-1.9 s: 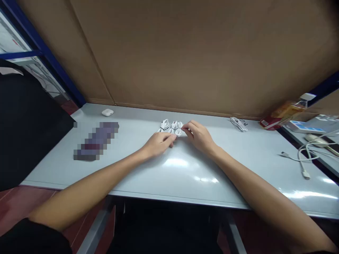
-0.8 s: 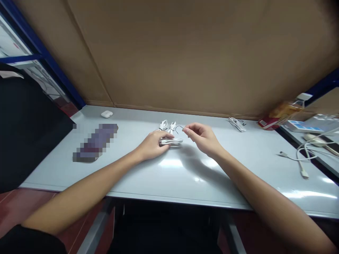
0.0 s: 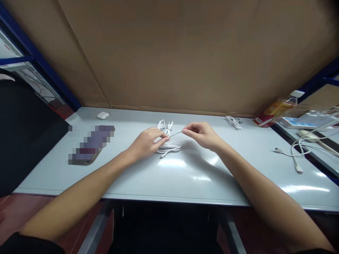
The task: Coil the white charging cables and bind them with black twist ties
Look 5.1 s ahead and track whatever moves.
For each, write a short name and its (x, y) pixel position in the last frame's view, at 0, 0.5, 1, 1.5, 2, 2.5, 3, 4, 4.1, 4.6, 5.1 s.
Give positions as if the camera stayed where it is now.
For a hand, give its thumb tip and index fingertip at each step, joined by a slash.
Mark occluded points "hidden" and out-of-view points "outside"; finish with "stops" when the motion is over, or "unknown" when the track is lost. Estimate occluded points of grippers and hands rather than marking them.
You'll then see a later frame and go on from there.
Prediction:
coiled white charging cable: (169, 147) (174, 151) (175, 149) (215, 152) stops
coiled white charging cable: (169, 128) (169, 128) (169, 128) (170, 134) (175, 141) (173, 139) (169, 141) (170, 144) (170, 144) (168, 139) (174, 137)
black twist tie: (175, 133) (195, 130) (197, 132) stops
black twist tie: (169, 129) (169, 129) (169, 129) (170, 136) (176, 142) (174, 139) (173, 141) (171, 144) (171, 144) (173, 140) (175, 136)
left hand: (168, 138)/(167, 143) (173, 155)/(176, 149) (166, 142)/(170, 140) (170, 147)/(172, 146) (173, 152)/(178, 152) (170, 133)/(167, 130) (174, 138)/(172, 140) (174, 136)/(169, 143) (173, 135)/(169, 143) (175, 137)/(172, 140) (176, 145)/(173, 137)
right hand: (182, 130)/(184, 136) (202, 131)/(202, 133) (173, 154)/(170, 147) (200, 142)/(203, 137) (179, 140)/(181, 144) (179, 138)/(177, 141) (176, 141)/(175, 143) (174, 142)/(178, 146) (174, 142)/(178, 146) (177, 142)/(178, 143) (180, 135)/(182, 141)

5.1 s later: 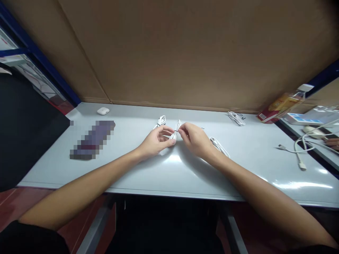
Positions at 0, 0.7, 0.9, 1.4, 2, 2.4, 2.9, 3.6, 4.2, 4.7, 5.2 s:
coiled white charging cable: (175, 132) (169, 141) (167, 145) (167, 144) (166, 144) (166, 144) (166, 144) (168, 142) (179, 147) (206, 154) (204, 157)
coiled white charging cable: (160, 122) (160, 122) (160, 122) (160, 122) (160, 122) (160, 122) (160, 122) (160, 122) (160, 124) (163, 125) (173, 135)
black twist tie: (176, 131) (170, 139) (170, 140) (168, 142) (173, 131) (175, 132) (175, 133) (189, 131) (199, 130) stops
black twist tie: (159, 125) (159, 125) (159, 125) (159, 125) (159, 125) (159, 125) (159, 125) (159, 125) (162, 126) (163, 126) (173, 135)
left hand: (177, 140)/(174, 133) (167, 139)/(170, 140) (166, 140)/(169, 143) (167, 139)/(170, 140) (165, 133)/(172, 131) (170, 135)/(171, 136) (165, 133)/(170, 136) (174, 149)/(174, 143) (164, 133)/(168, 130) (163, 132)/(163, 127) (175, 139)/(171, 134)
right hand: (181, 130)/(183, 136) (173, 138)/(176, 145) (175, 139)/(175, 144) (173, 146)/(173, 148) (176, 131)/(176, 136) (180, 131)/(183, 137) (181, 135)/(189, 138) unknown

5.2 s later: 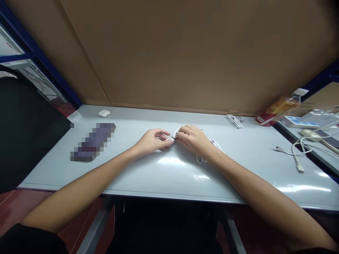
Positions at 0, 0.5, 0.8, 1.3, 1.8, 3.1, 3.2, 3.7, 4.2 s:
coiled white charging cable: (173, 138) (173, 134) (170, 138) (169, 142) (169, 143) (179, 148) (179, 148) (179, 148) (187, 150)
black twist tie: (173, 138) (173, 136) (172, 138) (171, 140) (176, 138) (175, 128) (178, 130) (199, 117) (197, 127)
left hand: (175, 142)/(171, 136) (174, 144)/(173, 139) (172, 141)/(171, 139) (171, 137)/(175, 132) (174, 146)/(177, 135) (173, 135)/(172, 137) (171, 134)/(170, 136) (172, 140)/(173, 139) (180, 165)/(188, 150)
right hand: (180, 137)/(177, 140) (180, 136)/(178, 142) (177, 141)/(175, 145) (174, 142)/(176, 150) (181, 138)/(181, 144) (183, 129)/(182, 134) (186, 128)/(186, 132) (202, 122)/(200, 125) (195, 128)/(194, 128)

